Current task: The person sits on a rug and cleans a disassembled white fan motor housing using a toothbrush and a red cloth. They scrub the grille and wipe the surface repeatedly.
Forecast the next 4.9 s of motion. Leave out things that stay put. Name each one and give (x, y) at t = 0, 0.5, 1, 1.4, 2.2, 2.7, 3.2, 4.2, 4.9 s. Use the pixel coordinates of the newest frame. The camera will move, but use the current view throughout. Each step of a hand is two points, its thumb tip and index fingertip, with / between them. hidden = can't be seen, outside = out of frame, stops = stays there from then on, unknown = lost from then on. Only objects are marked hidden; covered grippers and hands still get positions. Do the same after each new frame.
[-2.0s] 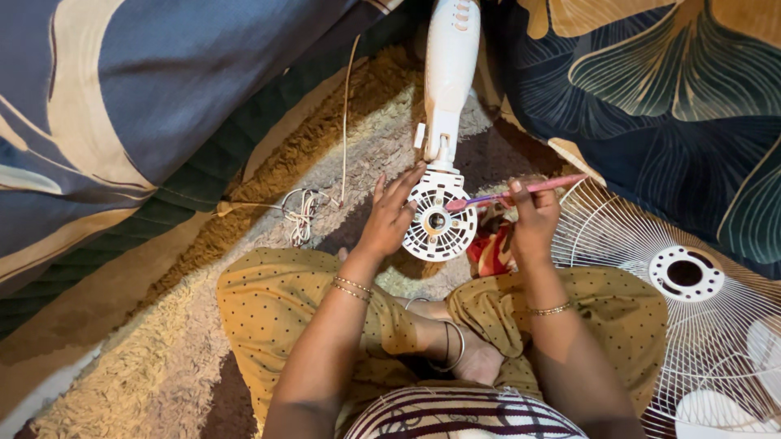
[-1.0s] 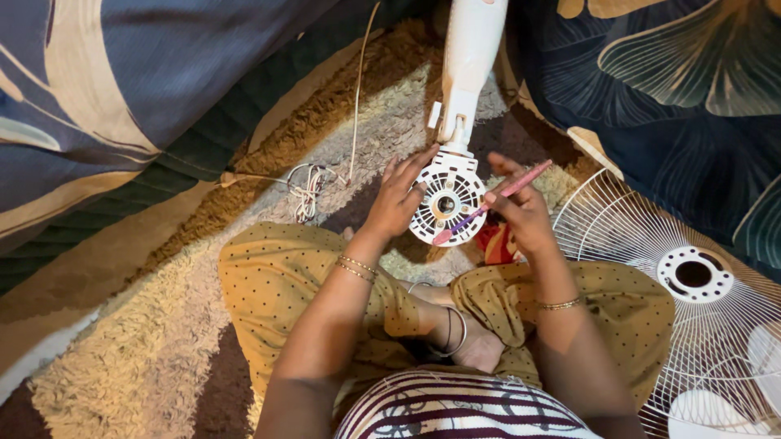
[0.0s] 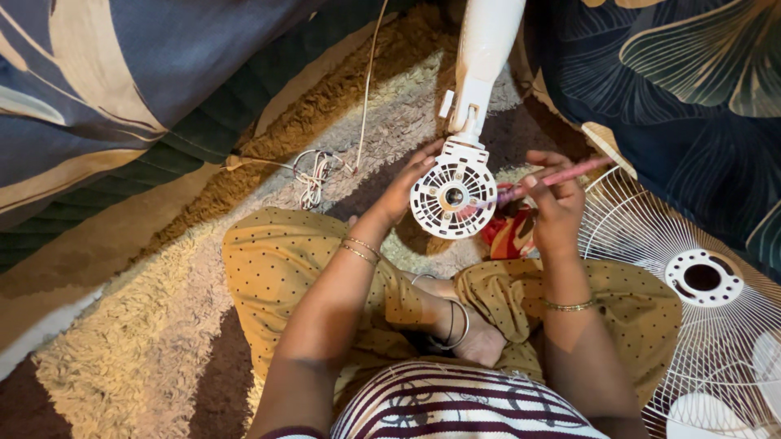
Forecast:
pink and purple toothbrush: (535, 187) (532, 190) (532, 182) (538, 184) (526, 185) (517, 192) (519, 193) (473, 227) (402, 225)
left hand: (435, 158)/(447, 139) (435, 159)/(446, 144) (433, 157)/(447, 141) (431, 159)/(444, 144) (432, 160)/(442, 142) (430, 160)/(443, 144) (433, 158)/(447, 141) (417, 204)/(433, 184) (423, 207)/(436, 179)
right hand: (529, 180)/(531, 182) (524, 182)/(530, 188) (532, 174)/(536, 173) (537, 177)/(542, 180) (522, 181)/(526, 185) (504, 186)/(509, 191) (508, 187)/(516, 195) (458, 237)/(472, 226) (446, 209)/(454, 179)

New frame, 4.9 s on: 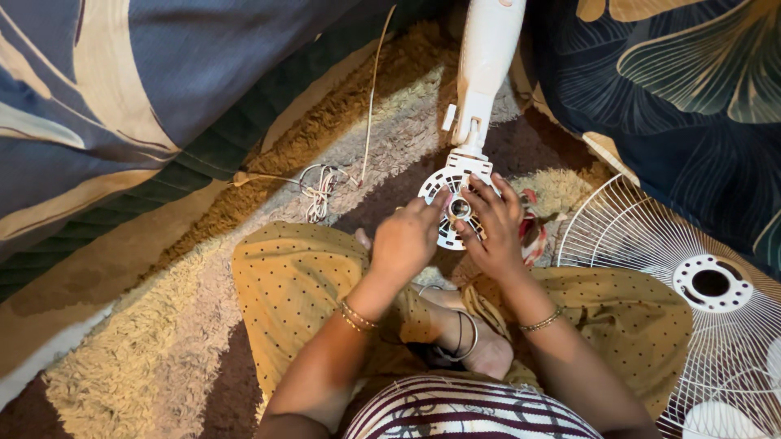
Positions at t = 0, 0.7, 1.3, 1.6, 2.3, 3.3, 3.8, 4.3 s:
pink and purple toothbrush: (412, 238) (402, 229) (402, 243) (403, 245) (402, 239) (407, 279) (410, 261) (406, 233)
left hand: (434, 219)/(446, 191) (416, 208)/(426, 176) (417, 223)/(422, 196) (417, 226)/(421, 196) (417, 213)/(420, 182) (418, 258)/(428, 228) (424, 243)/(426, 212) (421, 209)/(423, 180)

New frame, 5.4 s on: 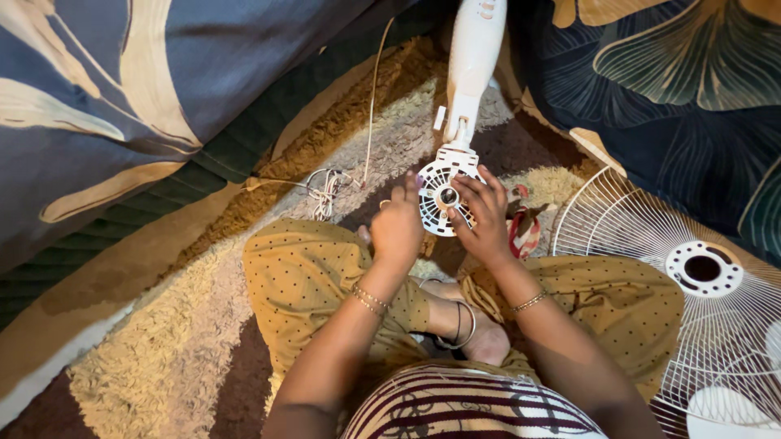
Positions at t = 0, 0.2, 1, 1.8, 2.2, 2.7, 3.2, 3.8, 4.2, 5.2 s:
pink and purple toothbrush: (400, 226) (402, 252) (493, 210) (500, 192) (495, 199) (498, 195) (500, 193) (512, 211) (500, 215) (552, 213)
red patterned cloth: (524, 227) (524, 227) (524, 227) (524, 227) (524, 227) (524, 227) (524, 227) (524, 227) (524, 227) (524, 250)
left hand: (411, 203)/(408, 170) (410, 240)/(413, 205) (448, 202)/(440, 194) (464, 210)/(445, 165) (462, 207)/(450, 170) (464, 203)/(444, 159) (463, 204)/(425, 152) (465, 204)/(450, 166) (462, 204)/(441, 162) (472, 303)/(465, 270)
right hand: (449, 209)/(455, 183) (450, 209)/(454, 183) (472, 210)/(467, 205) (491, 197)/(493, 201) (496, 208)/(492, 204) (494, 203)/(493, 202) (497, 204)/(498, 205) (508, 214)/(503, 211) (495, 216)/(498, 219) (536, 215)/(531, 207)

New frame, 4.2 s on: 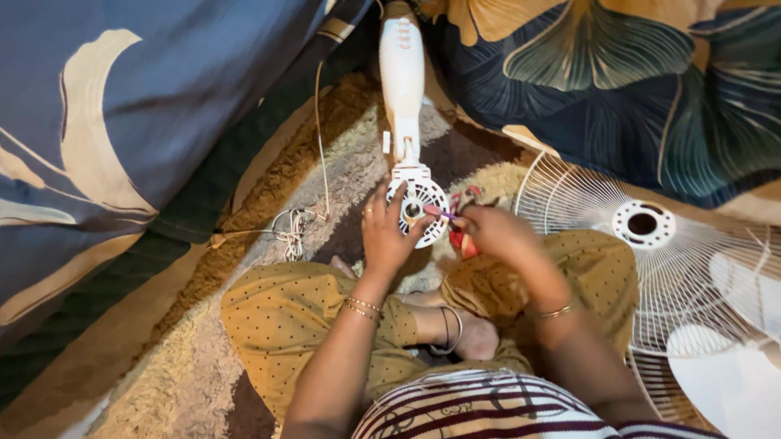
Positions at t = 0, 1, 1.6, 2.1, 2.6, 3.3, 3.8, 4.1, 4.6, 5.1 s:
pink and purple toothbrush: (466, 222) (516, 217) (647, 246) (580, 191) (526, 147) (481, 184) (480, 173) (460, 167) stops
red patterned cloth: (464, 234) (490, 243) (561, 292) (593, 239) (504, 247) (471, 243) (458, 212) (449, 231) (451, 244) (428, 193)
left hand: (430, 219)/(402, 184) (460, 310)/(447, 280) (397, 282)/(402, 269) (466, 360)/(460, 350) (439, 333)/(440, 323) (458, 272)/(459, 264) (455, 256)/(463, 256) (432, 235)/(445, 240) (458, 250)/(463, 249) (430, 217)/(400, 164)
right hand: (463, 224)/(466, 225) (500, 215)/(493, 208) (667, 181)/(649, 176) (665, 84)/(651, 92) (501, 161)/(495, 152) (470, 196)/(459, 192) (463, 175)/(469, 170) (476, 252)/(461, 245) (441, 236)/(432, 226) (441, 191)/(429, 172)

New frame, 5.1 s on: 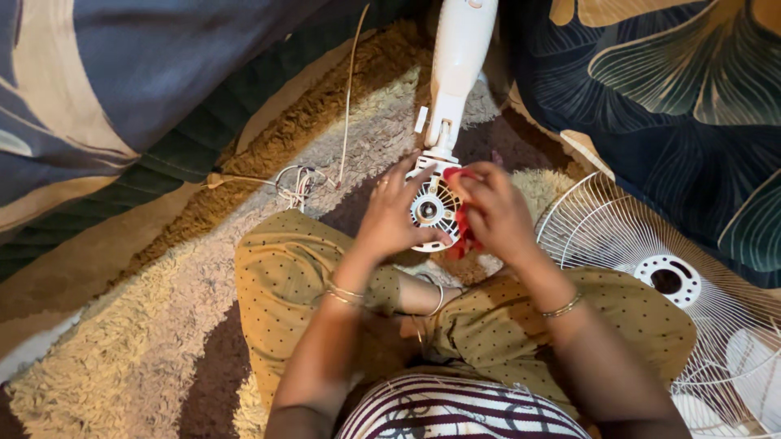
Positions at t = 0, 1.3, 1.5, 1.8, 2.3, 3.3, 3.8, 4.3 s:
red patterned cloth: (461, 213) (485, 281) (473, 257) (450, 283) (465, 286) (447, 262) (449, 257) (443, 254)
left hand: (450, 233)/(432, 162) (414, 198)/(420, 172) stops
right hand: (470, 204)/(462, 180) (483, 264)/(465, 257) (477, 246)/(462, 239) (447, 278)/(446, 274) (462, 283)/(452, 274) (456, 264)/(452, 257) (461, 260)/(449, 248) (447, 261)/(450, 252)

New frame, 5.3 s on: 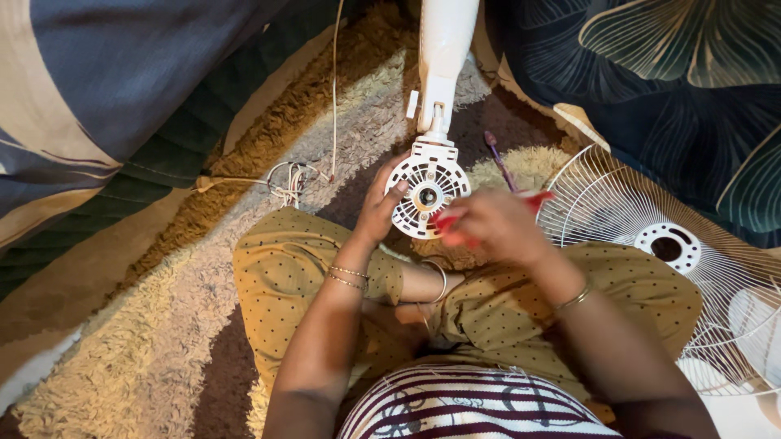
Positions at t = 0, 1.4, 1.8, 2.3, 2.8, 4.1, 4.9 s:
red patterned cloth: (461, 222) (409, 249) (390, 210) (400, 233) (402, 225) (448, 263) (456, 187)
left hand: (405, 182)/(408, 156) (382, 172)/(405, 151) (372, 166)/(405, 146) (381, 165)/(406, 151) (377, 165)/(404, 151) (377, 164)/(403, 153) (387, 175)/(406, 151)
right hand: (452, 224)/(455, 224) (408, 260)/(407, 247) (396, 232)/(396, 206) (414, 252)/(409, 229) (421, 246)/(409, 221) (469, 285)/(445, 257) (466, 231)/(468, 187)

